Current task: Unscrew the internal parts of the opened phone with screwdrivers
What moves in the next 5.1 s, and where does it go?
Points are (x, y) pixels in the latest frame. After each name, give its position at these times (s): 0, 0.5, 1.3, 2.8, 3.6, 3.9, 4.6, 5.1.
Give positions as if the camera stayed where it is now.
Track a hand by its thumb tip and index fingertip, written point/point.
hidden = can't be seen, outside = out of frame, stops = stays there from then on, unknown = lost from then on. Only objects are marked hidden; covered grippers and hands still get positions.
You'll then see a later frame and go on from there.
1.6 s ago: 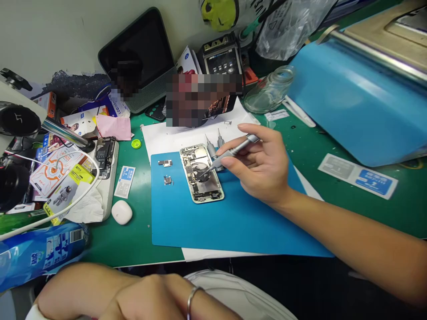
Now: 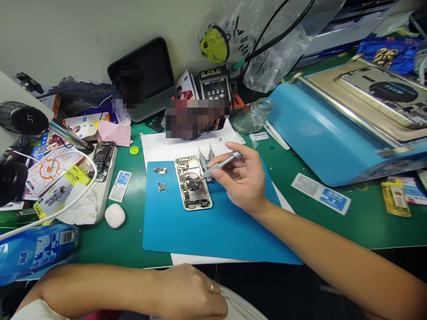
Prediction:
left hand: (219, 318)/(214, 317) (210, 309)/(206, 312) (210, 309)/(205, 312) outside/(205, 317) outside/(206, 319) outside/(206, 318) outside/(201, 318) outside

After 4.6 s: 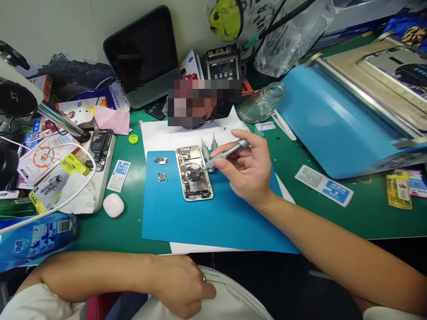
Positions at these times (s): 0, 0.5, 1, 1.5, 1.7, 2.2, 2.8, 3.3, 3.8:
grey precision screwdriver: (222, 156) (222, 156) (218, 169) (208, 184) (206, 185) (204, 186) (197, 195) (192, 196) (192, 197)
left hand: (196, 305)/(197, 300) (199, 303)/(197, 304) (210, 260)/(208, 217) (204, 252)/(209, 219) (204, 251)/(209, 219) (199, 246)/(209, 219) (198, 241)/(208, 220) stops
right hand: (214, 162)/(230, 134) (214, 163)/(230, 134) (207, 177)/(223, 151) (200, 193)/(203, 176) (199, 193)/(201, 175) (198, 193)/(195, 176) (199, 201)/(192, 188) (198, 204)/(188, 195) (198, 203)/(189, 193)

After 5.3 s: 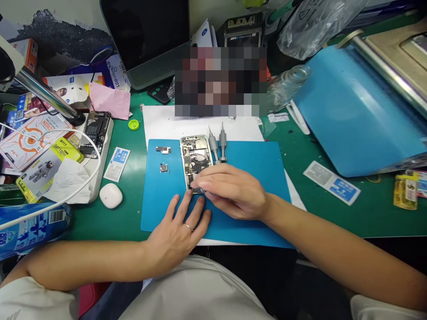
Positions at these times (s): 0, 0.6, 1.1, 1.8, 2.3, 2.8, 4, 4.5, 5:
grey precision screwdriver: (197, 189) (197, 189) (197, 189) (199, 189) (200, 189) (196, 191) hidden (255, 154) (239, 137)
right hand: (208, 195)/(196, 186) (207, 196)/(195, 188) (205, 196)/(195, 189) (205, 195)/(195, 184) (205, 196)/(196, 184) (204, 194)/(193, 186) (203, 201)/(192, 191) (237, 162)/(272, 133) (236, 143)/(226, 143)

